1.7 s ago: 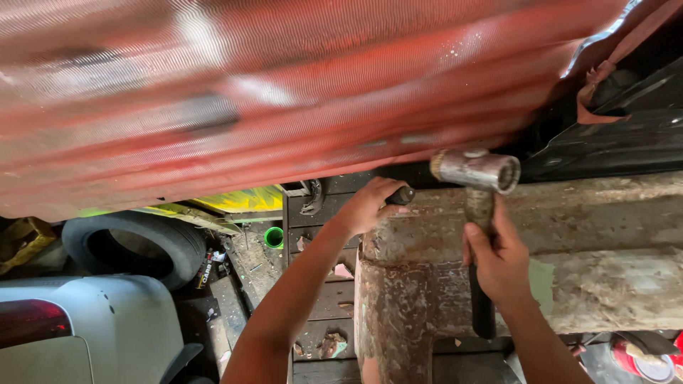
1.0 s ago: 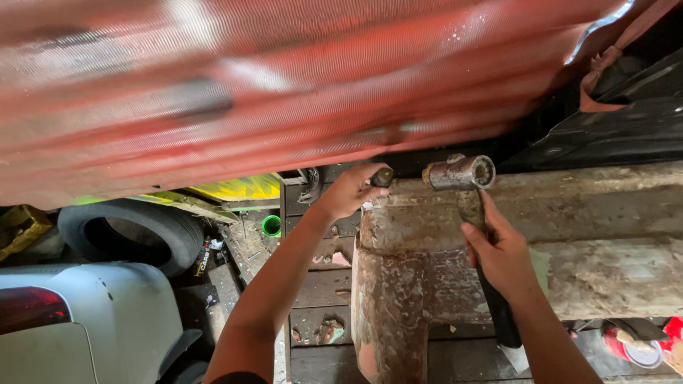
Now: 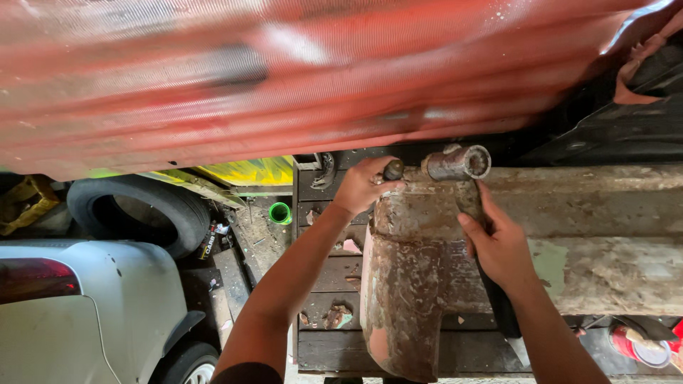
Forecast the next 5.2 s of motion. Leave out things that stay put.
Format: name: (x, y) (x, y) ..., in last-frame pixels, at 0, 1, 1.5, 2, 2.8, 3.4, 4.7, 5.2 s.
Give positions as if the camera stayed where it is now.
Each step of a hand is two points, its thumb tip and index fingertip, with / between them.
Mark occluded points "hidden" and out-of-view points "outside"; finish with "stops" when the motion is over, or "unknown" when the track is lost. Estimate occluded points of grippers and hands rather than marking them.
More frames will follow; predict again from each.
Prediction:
metal hammer with black grip: (472, 213) (476, 213) (453, 217) (479, 216) (490, 216) (488, 217) (491, 213) (478, 222)
dark-handled chisel: (391, 173) (388, 172) (384, 184) (384, 170) (392, 172) (396, 171) (408, 176) (391, 170)
left hand: (401, 187)/(392, 159) (398, 186)/(389, 158) (396, 185)/(384, 160) (397, 180)/(386, 158) (405, 184)/(395, 157) (405, 184)/(399, 157) (410, 193)/(414, 164) (396, 180)/(394, 155)
right hand: (463, 221)/(477, 182) (462, 215)/(477, 177) (438, 211)/(450, 171) (467, 220)/(482, 184) (477, 221)/(494, 182) (474, 221)/(491, 181) (478, 217)/(499, 179) (468, 227)/(483, 190)

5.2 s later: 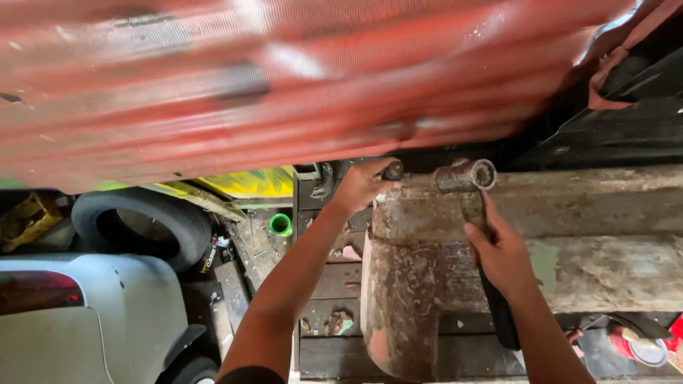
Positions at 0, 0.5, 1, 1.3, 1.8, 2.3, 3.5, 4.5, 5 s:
metal hammer with black grip: (478, 222) (484, 220) (480, 218) (470, 213) (472, 218) (476, 220) (472, 218) (471, 211) (459, 214)
dark-handled chisel: (391, 173) (377, 164) (391, 174) (397, 179) (386, 160) (382, 167) (385, 172) (405, 173) (387, 185)
left hand: (396, 183)/(393, 158) (390, 176)/(383, 151) (398, 187)/(400, 164) (401, 192)/(404, 166) (395, 179)/(391, 155) (397, 179)/(385, 156) (396, 183)/(387, 162) (415, 188)/(409, 159) (400, 186)/(391, 161)
right hand: (468, 227)/(481, 191) (473, 226)/(487, 189) (469, 225)/(482, 186) (458, 219)/(475, 181) (461, 228)/(479, 195) (464, 224)/(481, 189) (460, 225)/(479, 189) (457, 211)/(475, 172) (450, 207)/(464, 171)

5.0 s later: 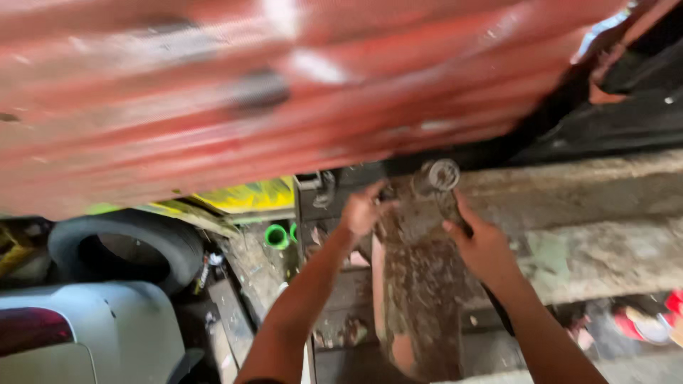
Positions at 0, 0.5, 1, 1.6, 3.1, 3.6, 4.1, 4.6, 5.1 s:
metal hammer with black grip: (458, 221) (477, 221) (475, 217) (471, 218) (482, 220) (484, 219) (483, 220) (479, 215) (471, 212)
dark-handled chisel: (384, 195) (386, 179) (398, 185) (382, 182) (389, 185) (375, 176) (362, 168) (364, 166) (360, 171)
left hand: (397, 196)/(387, 172) (398, 191)/(390, 171) (408, 198)/(401, 171) (393, 193)/(385, 174) (399, 196)/(395, 174) (385, 185)/(379, 165) (374, 174)/(364, 156) stops
right hand: (448, 215)/(460, 179) (465, 225)/(480, 187) (464, 224)/(479, 187) (461, 223)/(475, 187) (471, 226)/(486, 188) (472, 226)/(485, 188) (472, 228)/(483, 190) (468, 223)/(481, 185) (460, 221)/(473, 182)

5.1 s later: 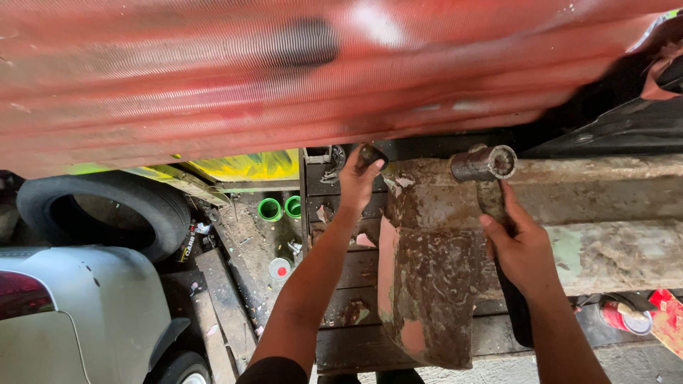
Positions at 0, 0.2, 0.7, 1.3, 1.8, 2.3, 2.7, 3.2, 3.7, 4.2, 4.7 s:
metal hammer with black grip: (494, 211) (490, 211) (457, 188) (464, 172) (480, 258) (478, 293) (494, 301) (475, 310) (501, 314) (507, 307) (500, 302)
dark-handled chisel: (368, 157) (367, 157) (380, 159) (375, 149) (319, 193) (271, 274) (293, 262) (353, 226) (407, 193) (412, 194) (435, 204)
left hand: (379, 162)/(369, 144) (378, 163)/(369, 145) (390, 166)/(381, 147) (390, 158)/(377, 140) (334, 202)/(320, 182) (288, 281)/(269, 259) (308, 270)/(292, 247) (360, 240)/(364, 216) (416, 204)/(417, 186) (422, 207)/(422, 190) (443, 220)/(446, 201)
right hand: (482, 220)/(498, 180) (479, 218)/(495, 178) (442, 195)/(450, 150) (455, 187)/(456, 140) (469, 270)/(474, 248) (474, 298)/(473, 297) (486, 307)/(486, 308) (464, 316)/(479, 296) (490, 318)/(503, 297) (498, 313)/(510, 288) (479, 306)/(496, 287)

